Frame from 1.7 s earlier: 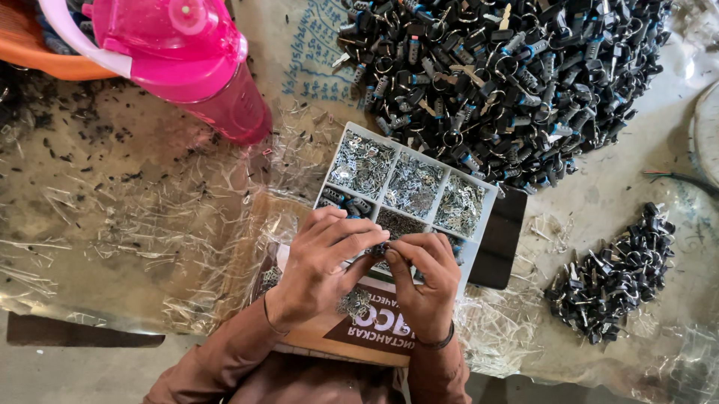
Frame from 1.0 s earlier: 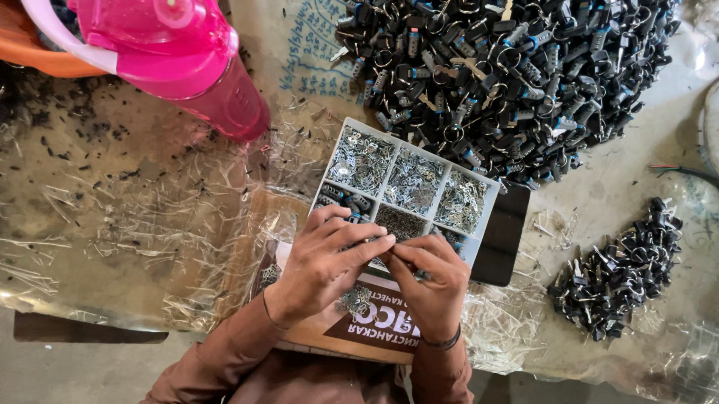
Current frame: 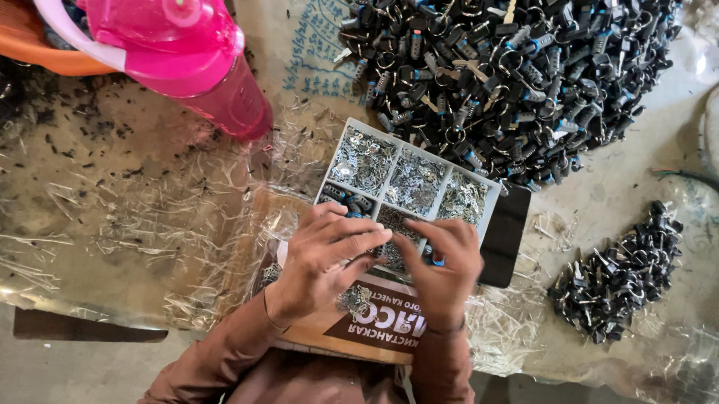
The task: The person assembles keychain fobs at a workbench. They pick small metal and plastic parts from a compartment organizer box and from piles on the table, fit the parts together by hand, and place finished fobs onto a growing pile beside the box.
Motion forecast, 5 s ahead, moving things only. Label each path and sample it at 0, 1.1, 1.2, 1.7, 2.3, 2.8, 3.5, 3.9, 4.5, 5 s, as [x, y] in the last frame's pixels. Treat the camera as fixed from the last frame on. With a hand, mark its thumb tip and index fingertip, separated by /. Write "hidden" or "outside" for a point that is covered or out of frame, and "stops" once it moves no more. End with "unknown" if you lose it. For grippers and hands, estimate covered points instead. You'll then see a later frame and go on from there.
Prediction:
right hand: [399, 241]/[410, 227] [393, 258]/[395, 252] [391, 261]/[393, 254] [398, 254]/[397, 253] [405, 252]/[414, 244] [404, 248]/[408, 244] [405, 249]/[415, 238] [397, 231]/[406, 225] [394, 249]/[397, 251] [390, 248]/[395, 245]

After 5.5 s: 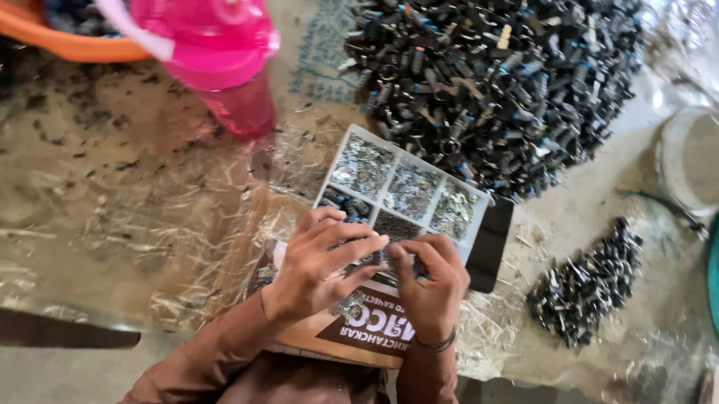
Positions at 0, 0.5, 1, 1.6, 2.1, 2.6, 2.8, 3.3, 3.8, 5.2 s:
grey lock cylinder with blue cap: [380, 257] [349, 275] [354, 281] [349, 300] [361, 403] outside outside [303, 381] outside outside
black-headed keys on a ring: hidden hidden hidden [555, 369] [453, 358] [466, 349] stops
left hand: [375, 268]/[381, 240] [353, 286]/[352, 259] [357, 290]/[354, 269] [355, 309]/[352, 288] outside/[361, 397] outside outside [317, 392]/[304, 372] outside/[347, 403] outside/[346, 402]
right hand: [397, 252]/[402, 250] [515, 289]/[530, 283] [543, 294]/[551, 293] [558, 371]/[565, 362] [462, 365]/[470, 365] [472, 355]/[481, 354] [474, 402]/[478, 398] [340, 381]/[367, 352] outside [354, 391]/[385, 365]

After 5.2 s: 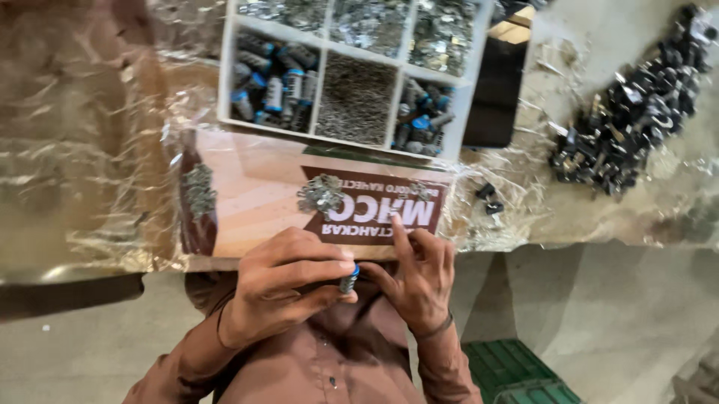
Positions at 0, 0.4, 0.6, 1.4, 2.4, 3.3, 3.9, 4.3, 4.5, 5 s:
grey lock cylinder with blue cap: [348, 281] [366, 293] [372, 290] [366, 290] [377, 298] [344, 297] [377, 305] [367, 299] [365, 308] [361, 312]
left hand: [347, 296]/[347, 264] [363, 307]/[365, 276] [371, 308]/[370, 272] [362, 302]/[365, 276] [376, 317]/[376, 283] [348, 311]/[344, 280] [375, 322]/[373, 287] [368, 320]/[364, 290] [366, 323]/[361, 293] [360, 324]/[355, 296]
right hand: [369, 264]/[399, 227] [383, 295]/[393, 290] [385, 289]/[393, 286] [380, 261]/[392, 243] [382, 292]/[394, 290] [371, 268]/[387, 241] [386, 304]/[393, 299] [379, 301]/[381, 289] [374, 300]/[380, 273] [371, 292]/[380, 273]

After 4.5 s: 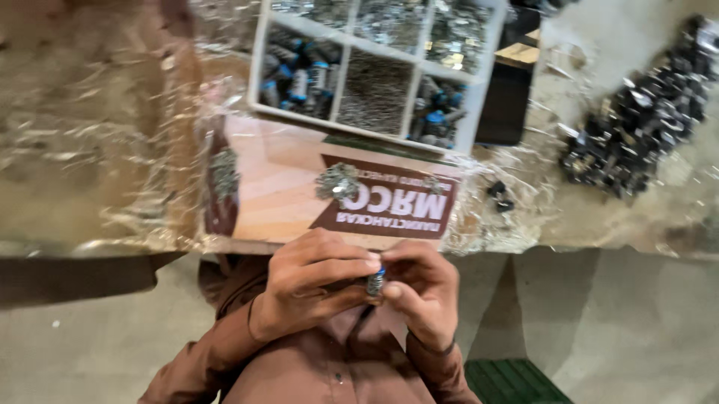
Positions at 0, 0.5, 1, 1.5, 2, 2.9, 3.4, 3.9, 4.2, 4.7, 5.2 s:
grey lock cylinder with blue cap: [375, 281] [371, 285] [285, 231] [332, 245] [335, 248] [348, 259] [331, 255] [369, 260] [370, 263] [376, 264] [371, 245]
left hand: [375, 297]/[371, 264] [369, 299]/[365, 267] [300, 249]/[275, 216] [338, 263]/[324, 229] [340, 267]/[330, 230] [348, 279]/[342, 241] [339, 271]/[329, 234] [369, 278]/[365, 240] [372, 284]/[366, 242] [370, 279]/[372, 245] [367, 253]/[375, 232]
right hand: [383, 280]/[389, 256] [381, 272]/[390, 254] [338, 250]/[357, 210] [363, 231]/[368, 229] [386, 243]/[393, 241] [366, 257]/[369, 241] [363, 254]/[366, 245] [383, 267]/[385, 259] [378, 268]/[393, 264] [389, 267]/[396, 251] [493, 191]/[516, 184]

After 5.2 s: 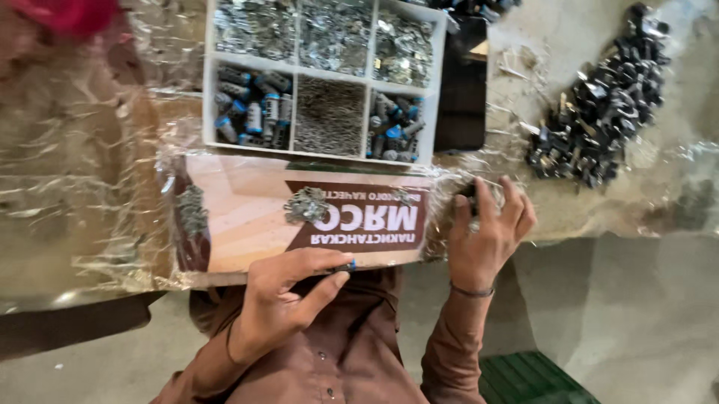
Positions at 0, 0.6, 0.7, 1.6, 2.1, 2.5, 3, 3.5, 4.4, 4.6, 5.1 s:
grey lock cylinder with blue cap: [342, 267] [349, 269] [349, 271] [294, 259] [295, 275] [312, 267] [360, 189] [324, 242] [277, 243] [307, 250] [322, 271]
black-headed keys on a ring: [471, 198] [392, 263] [382, 264] [360, 256] [347, 267] [344, 262] [380, 201] [352, 240] [382, 226] [379, 220] [375, 213]
left hand: [339, 276]/[343, 254] [350, 273]/[352, 255] [347, 277]/[348, 259] [290, 264]/[295, 247] [298, 275]/[295, 263] [305, 284]/[293, 263] [276, 277]/[249, 258] [315, 252]/[309, 235] [279, 252]/[272, 235] [309, 261]/[303, 242] [316, 282]/[317, 256]
right hand: [461, 198]/[482, 189] [385, 266]/[388, 251] [374, 264]/[376, 249] [363, 256]/[364, 241] [344, 266]/[347, 252] [338, 267]/[339, 251] [387, 195]/[388, 183] [355, 235]/[355, 221] [371, 222]/[375, 211] [371, 214]/[374, 197] [339, 279]/[339, 264]

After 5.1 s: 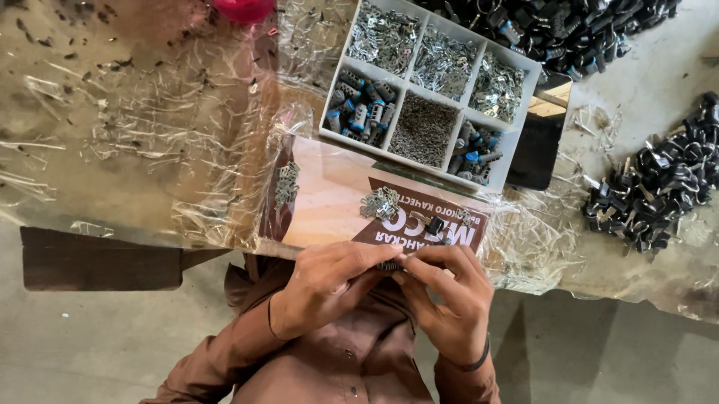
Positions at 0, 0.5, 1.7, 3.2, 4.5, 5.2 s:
grey lock cylinder with blue cap: [389, 265] [366, 245] [383, 255] [385, 250] [378, 260] [364, 258]
black-headed keys on a ring: [435, 230] [435, 230] [435, 230] [430, 227] [407, 260] [390, 261]
left hand: [379, 275]/[393, 248] [357, 254]/[366, 226] [370, 264]/[380, 239] [379, 257]/[387, 238] [375, 267]/[378, 251] [358, 264]/[361, 247]
right hand: [400, 277]/[407, 261] [394, 254]/[400, 245] [395, 276]/[409, 272] [435, 235]/[446, 225] [403, 261]/[404, 256] [392, 266]/[392, 254]

